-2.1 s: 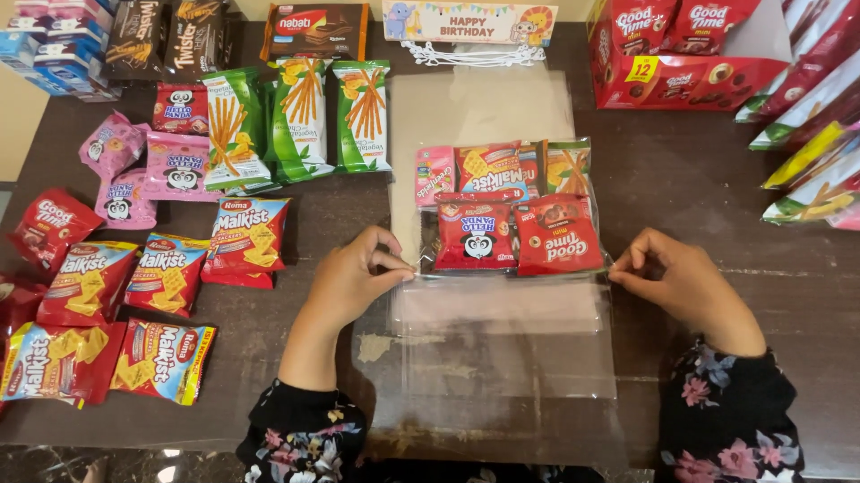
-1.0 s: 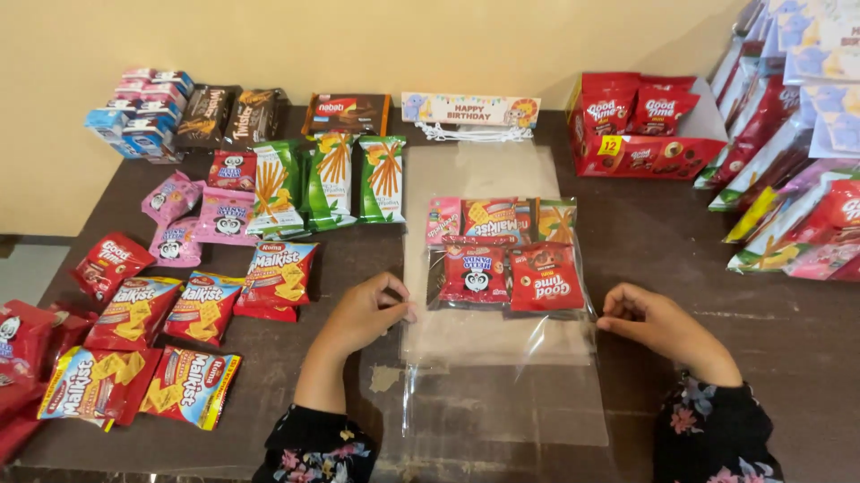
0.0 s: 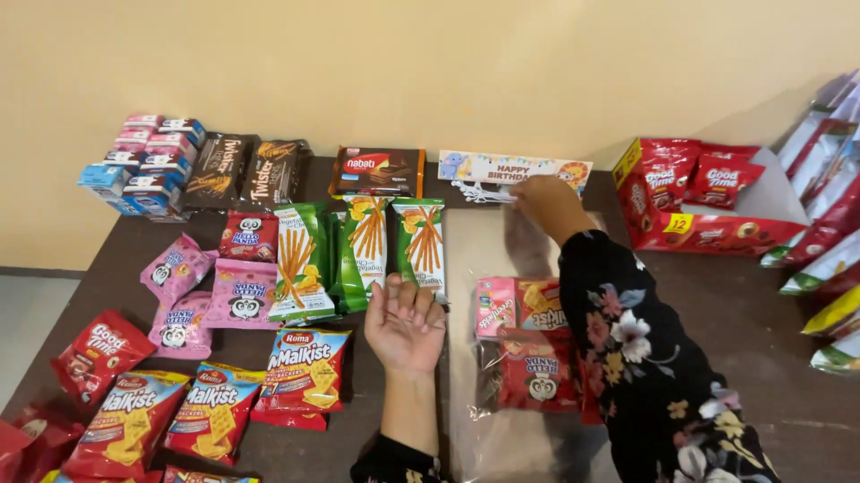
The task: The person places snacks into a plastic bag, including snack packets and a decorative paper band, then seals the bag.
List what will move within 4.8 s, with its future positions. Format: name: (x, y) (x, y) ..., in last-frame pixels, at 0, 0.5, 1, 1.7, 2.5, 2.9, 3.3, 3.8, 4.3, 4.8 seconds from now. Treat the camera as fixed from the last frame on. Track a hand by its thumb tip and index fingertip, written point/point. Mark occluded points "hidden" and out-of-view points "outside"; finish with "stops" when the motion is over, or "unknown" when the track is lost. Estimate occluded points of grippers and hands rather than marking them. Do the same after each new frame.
Happy Birthday paper band: (513, 169) (513, 169) (513, 169) (502, 167) (619, 239) (731, 365) outside outside outside outside
white plastic handle cord: hidden hidden (531, 152) (532, 147) (683, 251) (837, 422) outside outside outside outside
left hand: (374, 283)/(395, 280) (372, 284)/(393, 278) (376, 283)/(395, 277) (375, 283)/(396, 276) (412, 264)/(426, 265) (556, 358)/(578, 352) outside outside outside outside
right hand: (515, 204)/(516, 195) (517, 199)/(519, 198) (528, 161)/(527, 158) (531, 155)/(528, 154) (642, 258)/(634, 254) (756, 418)/(743, 401) outside outside/(781, 473) outside outside

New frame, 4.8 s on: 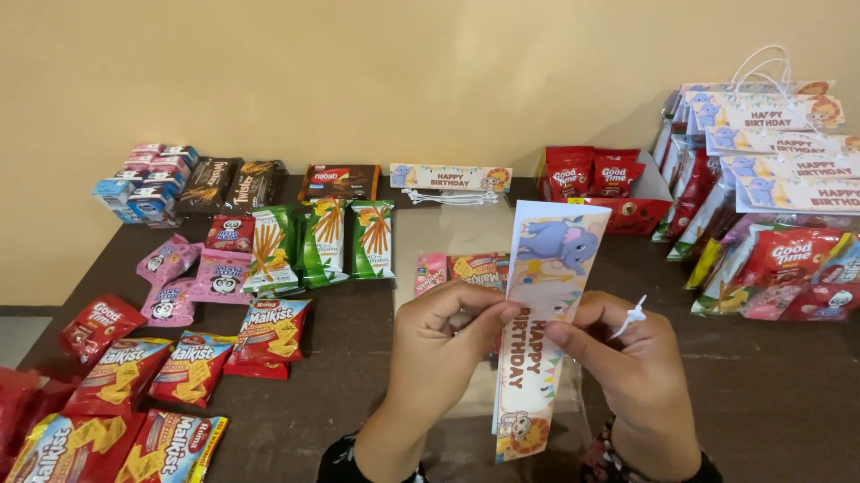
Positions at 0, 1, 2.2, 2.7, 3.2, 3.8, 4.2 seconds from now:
Happy Birthday paper band: (540, 329) (540, 352) (527, 360) (531, 363) (526, 363) (533, 361) (531, 358)
white plastic handle cord: (621, 330) (627, 332) (615, 329) (633, 329) (616, 330) (641, 337) (632, 334)
left hand: (512, 308)/(511, 311) (520, 312)/(516, 311) (514, 314)/(516, 318) (523, 323)/(520, 319) (517, 318)/(514, 315) (536, 331)/(532, 323) (529, 331)/(527, 330)
right hand: (554, 327)/(560, 335) (567, 329)/(569, 340) (545, 332)/(550, 334) (568, 326)/(572, 339) (553, 333)/(563, 347) (567, 332)/(567, 329) (573, 345)/(560, 322)

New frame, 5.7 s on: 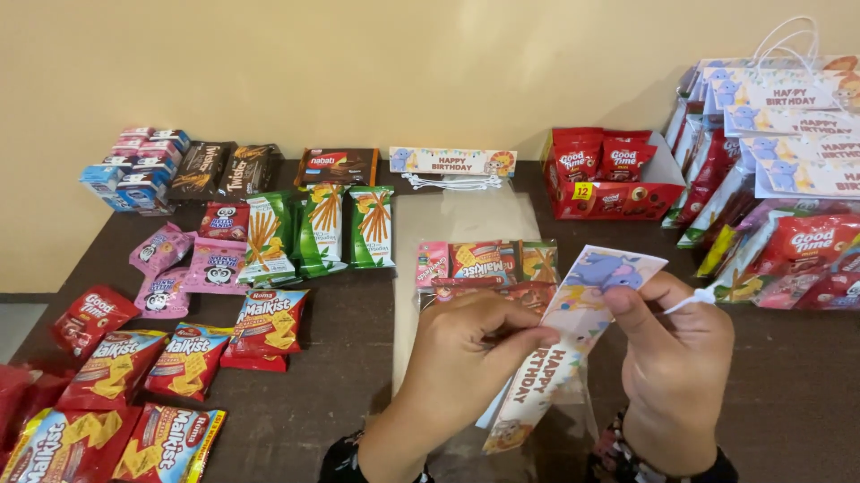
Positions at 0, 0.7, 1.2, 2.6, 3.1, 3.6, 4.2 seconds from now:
Happy Birthday paper band: (562, 349) (569, 338) (557, 321) (590, 273) (594, 271) (594, 232) (636, 218)
white plastic handle cord: (679, 305) (667, 298) (632, 300) (639, 291) (622, 295) (612, 297) (647, 293)
left hand: (553, 332)/(542, 334) (557, 345)/(538, 331) (537, 317)/(531, 317) (550, 325)/(534, 335) (554, 327)/(541, 318) (542, 320)/(534, 323) (548, 333)/(533, 335)
right hand: (615, 290)/(616, 293) (611, 289)/(620, 304) (581, 301)/(590, 315) (602, 302)/(597, 290) (583, 302)/(593, 315) (583, 315)/(574, 298) (602, 297)/(610, 308)

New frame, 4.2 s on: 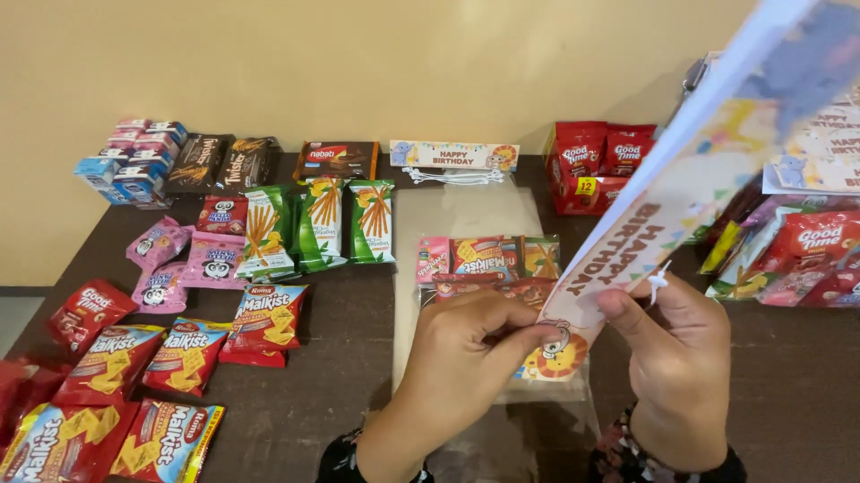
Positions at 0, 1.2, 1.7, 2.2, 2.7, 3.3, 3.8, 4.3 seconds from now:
Happy Birthday paper band: (645, 215) (633, 181) (601, 139) (646, 158) (631, 197) (378, 243) (526, 285) (539, 301)
white plastic handle cord: (654, 291) (616, 295) (608, 296) (621, 294) (608, 313) (548, 331) (602, 313) (602, 320)
left hand: (554, 331)/(538, 334) (548, 315)/(535, 325) (545, 314)/(530, 334) (553, 320)/(536, 345) (547, 333)/(533, 298) (370, 257)/(374, 225) (510, 296)/(510, 315) (528, 313)/(531, 313)
right hand: (608, 294)/(616, 306) (578, 304)/(575, 304) (573, 311)/(568, 300) (579, 296)/(579, 310) (562, 314)/(561, 327) (526, 364)/(515, 313) (610, 312)/(611, 297) (616, 317)/(623, 309)

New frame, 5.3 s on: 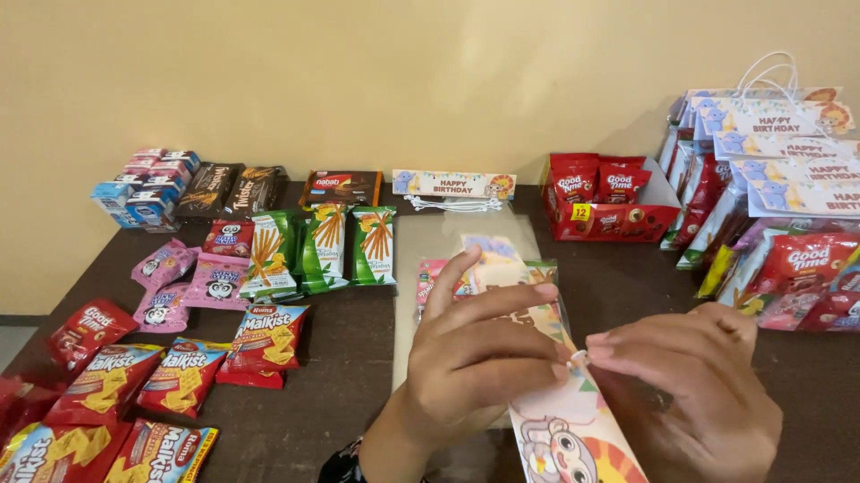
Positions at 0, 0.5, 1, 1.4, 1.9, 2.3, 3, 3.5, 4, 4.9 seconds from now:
Happy Birthday paper band: (540, 352) (536, 335) (540, 342) (542, 347) (548, 355) (623, 283) (530, 192) (526, 191) (568, 221) (577, 234)
white plastic handle cord: (583, 357) (581, 373) hidden hidden hidden (646, 350) (621, 246) (637, 241) (691, 261) (697, 264)
left hand: (531, 363)/(561, 376) (551, 363)/(568, 381) (543, 360)/(569, 375) (550, 367)/(579, 384) (541, 369)/(573, 377) (542, 330)/(541, 305) (491, 289)/(493, 277) (497, 282)/(495, 275) (520, 305)/(513, 293) (545, 315)/(534, 318)
right hand: (593, 368)/(599, 349) (589, 372)/(593, 365) (601, 381)/(581, 365) (612, 391)/(583, 374) (592, 365)/(580, 382) (645, 318)/(661, 308) (654, 297)/(647, 274) (632, 307)/(623, 298) (631, 313)/(653, 301) (589, 318)/(626, 320)

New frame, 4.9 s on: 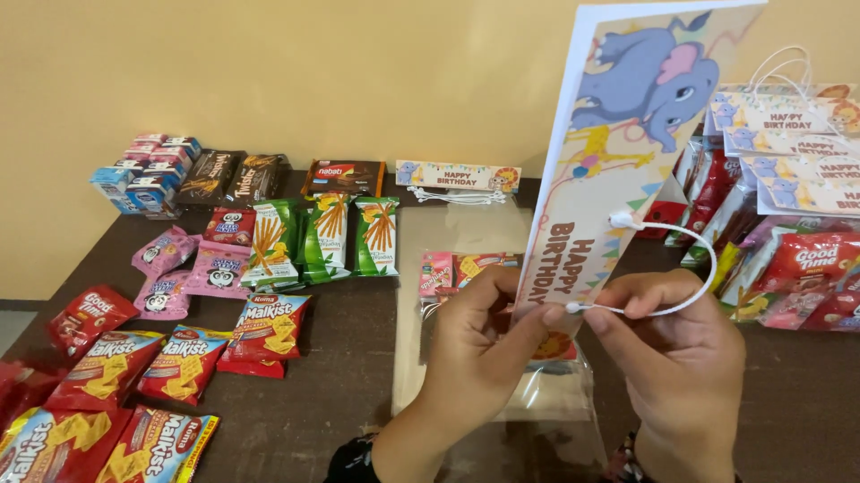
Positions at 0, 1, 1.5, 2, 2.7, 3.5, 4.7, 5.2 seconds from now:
Happy Birthday paper band: (589, 228) (543, 378) (545, 384) (536, 386) (537, 400) (550, 270) (566, 292) (717, 323)
white plastic handle cord: (711, 262) (685, 385) (689, 399) (672, 407) (676, 415) (645, 283) (606, 347) (762, 371)
left hand: (555, 310)/(543, 312) (533, 323)/(549, 328) (547, 329)/(552, 329) (535, 329)/(554, 331) (537, 333)/(557, 343) (536, 299)/(535, 286) (542, 314)/(522, 327) (385, 325)/(374, 284)
right hand: (598, 314)/(636, 316) (571, 334)/(574, 323) (573, 332)/(567, 319) (571, 333)/(565, 326) (565, 341)/(570, 341) (639, 266)/(615, 272) (593, 294)/(596, 303) (746, 289)/(736, 292)

